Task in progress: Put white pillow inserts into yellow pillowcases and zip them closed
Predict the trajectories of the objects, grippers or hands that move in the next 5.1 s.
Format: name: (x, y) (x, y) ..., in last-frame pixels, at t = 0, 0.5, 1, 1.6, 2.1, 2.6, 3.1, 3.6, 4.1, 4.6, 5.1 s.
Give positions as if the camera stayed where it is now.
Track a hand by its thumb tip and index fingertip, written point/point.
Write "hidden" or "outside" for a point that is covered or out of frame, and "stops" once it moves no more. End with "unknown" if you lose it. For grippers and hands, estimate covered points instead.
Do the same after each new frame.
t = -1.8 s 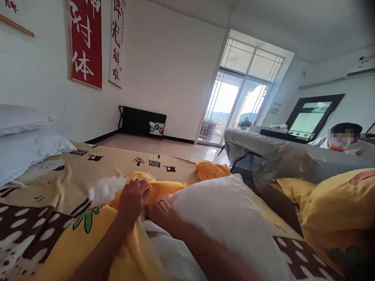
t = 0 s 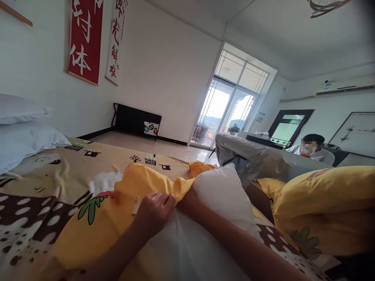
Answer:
yellow pillowcase with carrot print: (120, 215) (122, 213) (138, 210) (185, 164) (177, 198) (186, 206) (189, 206) (190, 215) (188, 218) (188, 203) (187, 204)
white pillow insert: hidden (214, 227) (224, 214) (258, 201) (250, 217) (267, 224) (275, 228) (287, 234) (282, 234) (275, 233) (271, 228)
left hand: (167, 197)/(170, 201) (172, 211)/(176, 215) (184, 248)/(191, 239) (123, 163)/(121, 165) unknown

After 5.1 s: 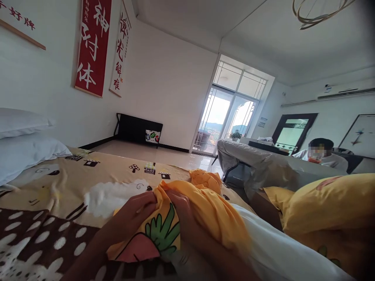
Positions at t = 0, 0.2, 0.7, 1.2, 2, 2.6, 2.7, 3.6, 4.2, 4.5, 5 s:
yellow pillowcase with carrot print: (179, 219) (177, 223) (175, 219) (168, 222) (174, 222) (173, 220) (172, 224) (161, 222) (163, 220) (165, 223) (170, 236)
left hand: (155, 205)/(153, 214) (151, 209)/(141, 217) (137, 188)/(137, 193) (134, 191)/(133, 203) (159, 201)/(156, 202) (149, 199)/(143, 200) (148, 200)/(145, 196) (133, 189)/(129, 192) (118, 182)/(128, 192) (138, 194)/(137, 196) (133, 199)/(130, 212)
right hand: (158, 200)/(157, 210) (156, 208)/(157, 211) (151, 225)/(151, 234) (162, 195)/(162, 199) (162, 187)/(160, 188) (153, 191)/(152, 181) (147, 198)/(149, 196) (144, 182)/(144, 186) (149, 182)/(145, 183) (148, 186)/(144, 189) (146, 206)/(137, 219)

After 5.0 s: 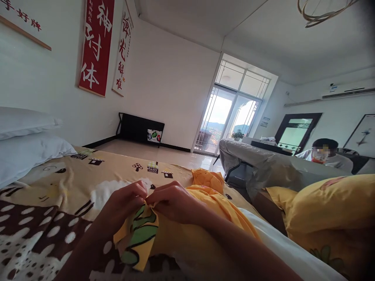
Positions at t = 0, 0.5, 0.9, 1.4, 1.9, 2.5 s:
yellow pillowcase with carrot print: (179, 230) (177, 225) (176, 219) (178, 223) (175, 214) (183, 216)
white pillow insert: (278, 250) (278, 248) (277, 250) (276, 247) (273, 245) (275, 249)
left hand: (143, 196)/(140, 208) (156, 189)/(148, 189) (147, 195)/(148, 190) (153, 195)/(153, 192) (143, 190)/(140, 190) (131, 178)/(135, 181)
right hand: (155, 203)/(147, 215) (151, 198)/(153, 199) (158, 185)/(162, 189) (159, 187)/(151, 192) (166, 174)/(174, 184) (156, 182)/(154, 186)

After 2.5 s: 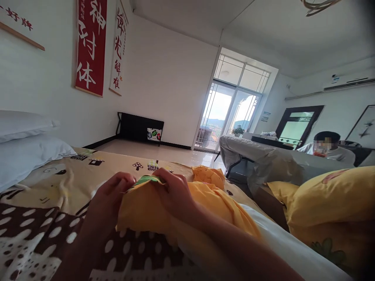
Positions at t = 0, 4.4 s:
yellow pillowcase with carrot print: (182, 215) (136, 254)
white pillow insert: (275, 246) (192, 213)
left hand: (127, 178)/(132, 181) (140, 185)/(142, 178)
right hand: (153, 181)/(152, 185) (189, 199)/(187, 201)

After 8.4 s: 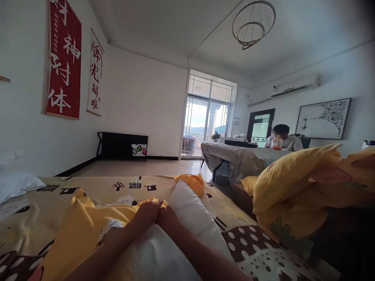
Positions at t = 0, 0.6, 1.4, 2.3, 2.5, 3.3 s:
yellow pillowcase with carrot print: (85, 230) (89, 232) (121, 191) (116, 223) (114, 222) (121, 220)
white pillow insert: (173, 242) (179, 243) (179, 210) (178, 218) (177, 219) (191, 239)
left hand: (156, 209)/(160, 209) (160, 226)/(167, 224) (107, 186)/(112, 187) (186, 279)/(189, 274) (178, 269)/(183, 266) (164, 255)/(163, 250)
right hand: (155, 217)/(154, 219) (162, 218)/(159, 217) (188, 165)/(180, 159) (169, 179)/(164, 176) (167, 179)/(163, 176) (175, 198)/(171, 193)

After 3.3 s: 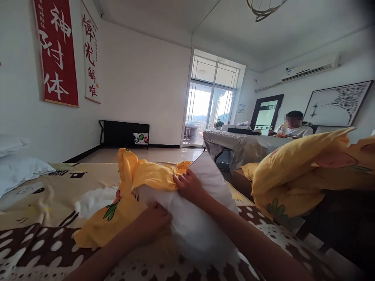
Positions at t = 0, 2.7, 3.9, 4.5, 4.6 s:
yellow pillowcase with carrot print: (129, 199) (157, 181) (153, 176) (152, 180) (153, 180)
white pillow insert: (193, 215) (156, 200) (162, 186) stops
right hand: (178, 181)/(174, 177) (172, 201)/(172, 201) (180, 189)/(176, 187) (185, 183)/(183, 182) (183, 188)/(180, 182)

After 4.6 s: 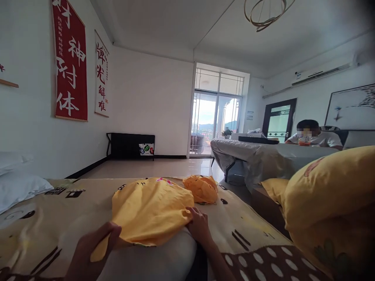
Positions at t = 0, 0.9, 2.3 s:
yellow pillowcase with carrot print: (150, 211) (149, 221) (149, 233)
right hand: (191, 219)/(187, 210) (185, 269)/outside (201, 208)/(197, 209)

